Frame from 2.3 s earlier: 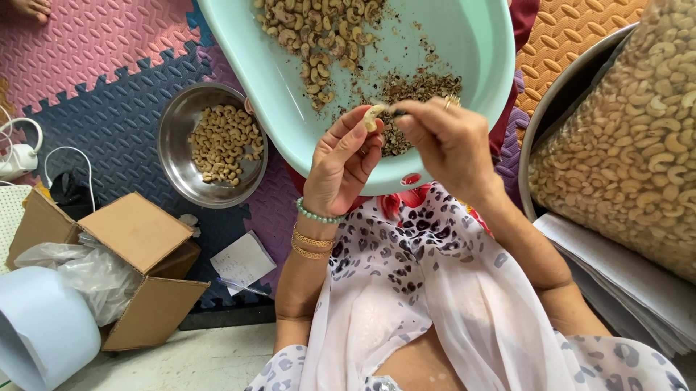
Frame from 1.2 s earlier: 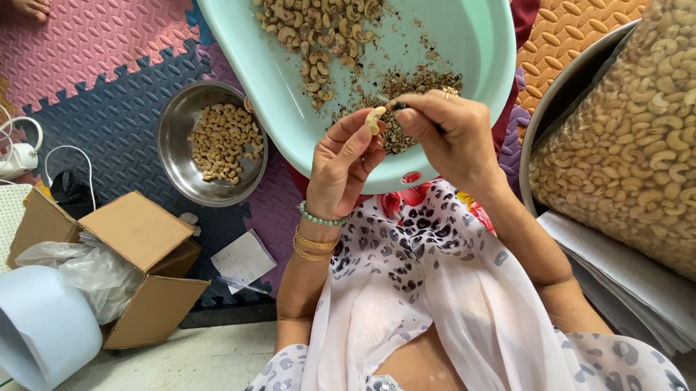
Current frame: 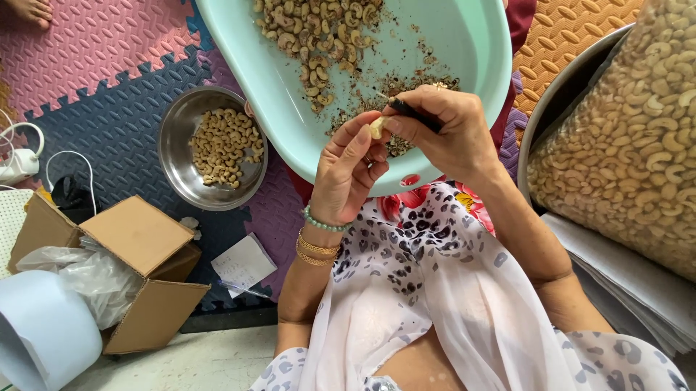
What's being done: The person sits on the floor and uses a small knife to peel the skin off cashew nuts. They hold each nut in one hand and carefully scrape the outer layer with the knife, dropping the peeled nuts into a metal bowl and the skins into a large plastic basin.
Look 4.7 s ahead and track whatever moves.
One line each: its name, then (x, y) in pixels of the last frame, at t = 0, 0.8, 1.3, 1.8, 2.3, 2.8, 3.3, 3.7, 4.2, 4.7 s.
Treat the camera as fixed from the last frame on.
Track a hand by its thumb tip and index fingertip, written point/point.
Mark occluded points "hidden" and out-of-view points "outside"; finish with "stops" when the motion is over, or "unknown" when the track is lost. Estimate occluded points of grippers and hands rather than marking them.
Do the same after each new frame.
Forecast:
small black-handled knife: (419, 116) (423, 124) (410, 128) (433, 104) (430, 105) (427, 101) (427, 107) (428, 114) (428, 124) (428, 125)
cashew nut: hidden hidden hidden hidden hidden (325, 32) (387, 117) (386, 124) (379, 125) (391, 135)
left hand: (363, 133)/(372, 114) (375, 140)/(366, 112) (367, 144)/(363, 122) (213, 137)/(182, 125) (282, 21)/(291, 8) (319, 34)/(319, 22) (377, 112)/(382, 97) (376, 129)/(378, 106) (365, 133)/(371, 109) (378, 142)/(382, 121)
right hand: (383, 122)/(382, 113) (397, 127)/(394, 112) (384, 133)/(382, 126) (420, 101)/(410, 95) (418, 112)/(407, 101) (408, 114)/(402, 99) (391, 109)/(391, 108) (395, 114)/(397, 113) (416, 124)/(402, 116) (403, 127)/(405, 118)

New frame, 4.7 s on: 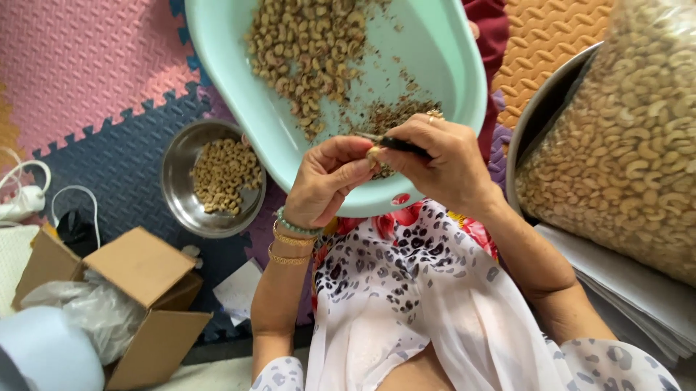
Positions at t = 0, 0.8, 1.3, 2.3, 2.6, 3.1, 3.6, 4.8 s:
small black-handled knife: (407, 147) (408, 167) (408, 168) (409, 160) (408, 155) (401, 149) (402, 140) (407, 146)
cashew nut: (374, 156) (367, 155) (364, 157) (364, 153) (364, 149) (359, 139) (355, 139) (376, 146)
left hand: (363, 164)/(366, 144) (363, 166)/(364, 140) (363, 170)/(361, 145) (363, 165)/(362, 138) (361, 162)/(360, 136) (354, 148)/(354, 130) (349, 145)/(349, 127) (364, 149)/(367, 134)
right hand: (384, 149)/(385, 141) (394, 167)/(386, 161) (396, 169)/(387, 162) (390, 160)/(385, 152) (392, 153)/(386, 145) (384, 148)/(378, 138) (382, 140)/(380, 125) (382, 145)/(374, 130)

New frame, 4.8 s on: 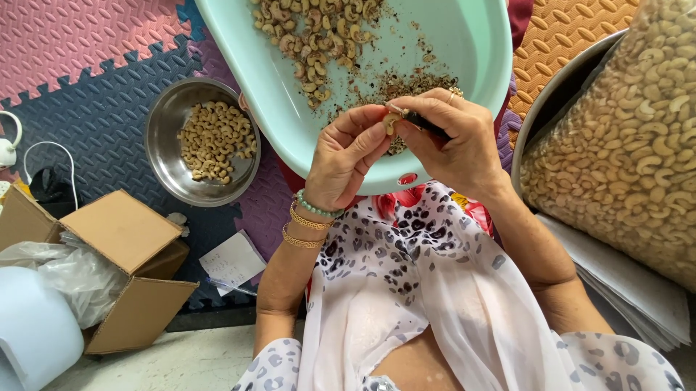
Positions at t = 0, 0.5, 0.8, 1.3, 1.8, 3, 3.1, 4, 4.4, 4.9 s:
small black-handled knife: (426, 125) (427, 127) (433, 128) (425, 116) (419, 133) (420, 140) (420, 137) (422, 139) (421, 132) (421, 139)
cashew nut: (390, 123) (387, 121) (385, 117) (386, 118) (380, 125) (365, 116) (367, 119) stops
left hand: (375, 126)/(380, 110) (375, 132)/(375, 111) (376, 130)/(368, 107) (386, 138)/(380, 111) (383, 138)/(376, 113) (355, 124)/(356, 108) (356, 127)/(359, 111) (354, 129)/(358, 115) stops
right hand: (398, 122)/(392, 105) (395, 122)/(393, 105) (397, 122)/(395, 112) (391, 120)/(396, 117) (394, 133)/(391, 120) (403, 134)/(391, 121) (404, 131)/(394, 119) (403, 135)/(395, 126) stops

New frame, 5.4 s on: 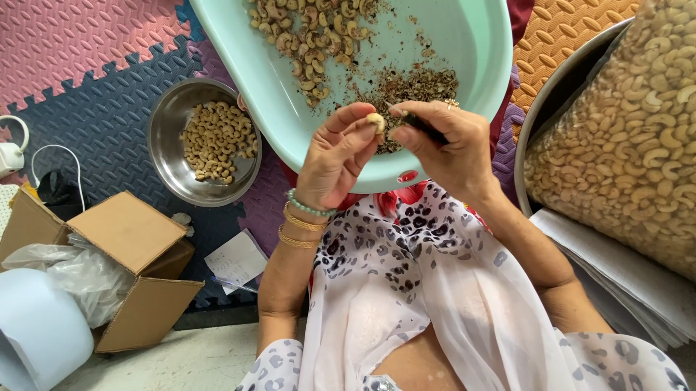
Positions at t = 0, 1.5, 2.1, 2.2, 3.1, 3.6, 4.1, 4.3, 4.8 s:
left hand: (363, 126)/(365, 103) (374, 136)/(373, 109) (373, 136)/(369, 110) (374, 136)/(370, 111) (375, 136)/(369, 112) (376, 134)/(368, 111) (375, 132)/(368, 111) (373, 132)/(369, 111) (363, 128)/(364, 106)
right hand: (396, 127)/(393, 112) (393, 132)/(390, 119) (411, 135)/(401, 124) (413, 134)/(401, 123) (408, 131)/(405, 121) (418, 119)/(409, 107) (405, 129)/(402, 118) (414, 123)/(404, 109) (407, 128)/(400, 121)

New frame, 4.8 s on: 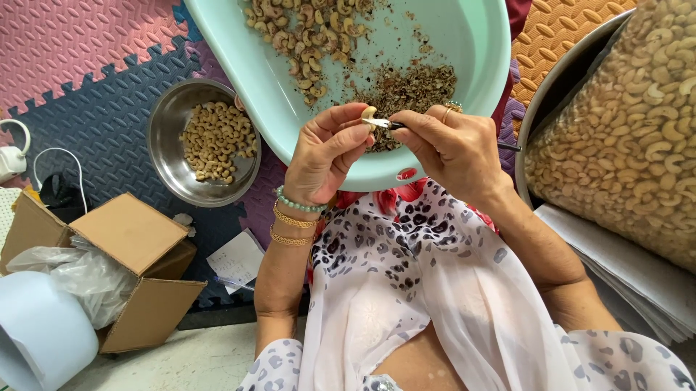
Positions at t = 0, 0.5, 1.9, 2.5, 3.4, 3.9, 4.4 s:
cashew nut: (368, 114) (370, 115) (380, 125) (368, 120) stops
left hand: (359, 126)/(360, 104) (361, 125)/(362, 105) (368, 140)/(374, 114) (358, 126)/(362, 109) (357, 126)/(360, 111) (354, 126)/(362, 109) (349, 126)/(359, 109)
right hand: (402, 126)/(395, 119) (414, 114)/(404, 100) (386, 127)/(385, 114) (407, 131)/(394, 119) (403, 129)/(395, 119) (406, 122)/(399, 107) (404, 125)/(400, 114)

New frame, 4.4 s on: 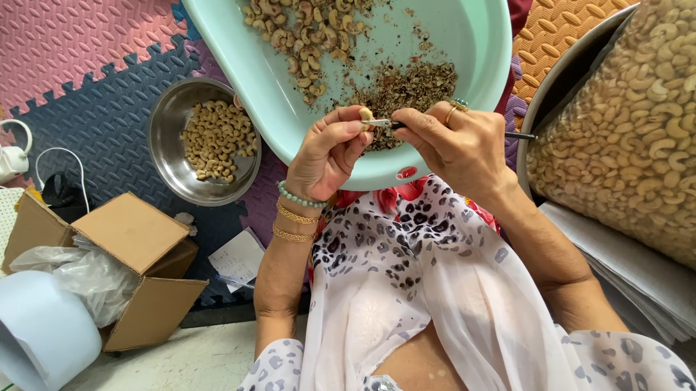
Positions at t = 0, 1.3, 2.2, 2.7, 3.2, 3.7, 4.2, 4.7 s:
small black-handled knife: (423, 127) (427, 120) (435, 102) (433, 102) (412, 88) (399, 90) (406, 90) (417, 106)
cashew nut: hidden hidden hidden hidden (325, 61) (366, 102) (370, 94) (372, 108)
left hand: (350, 125)/(359, 108) (351, 121)/(360, 105) (216, 78)/(195, 59) outside (310, 66)/(313, 43) (363, 114)/(360, 100) (359, 109)/(359, 83) (372, 120)/(349, 94)
right hand: (404, 124)/(400, 113) (405, 119)/(398, 107) (420, 98)/(416, 90) (415, 105)/(417, 91) (399, 102)/(389, 77) (373, 105)/(374, 89) (373, 95)/(374, 80) (375, 106)/(373, 89)

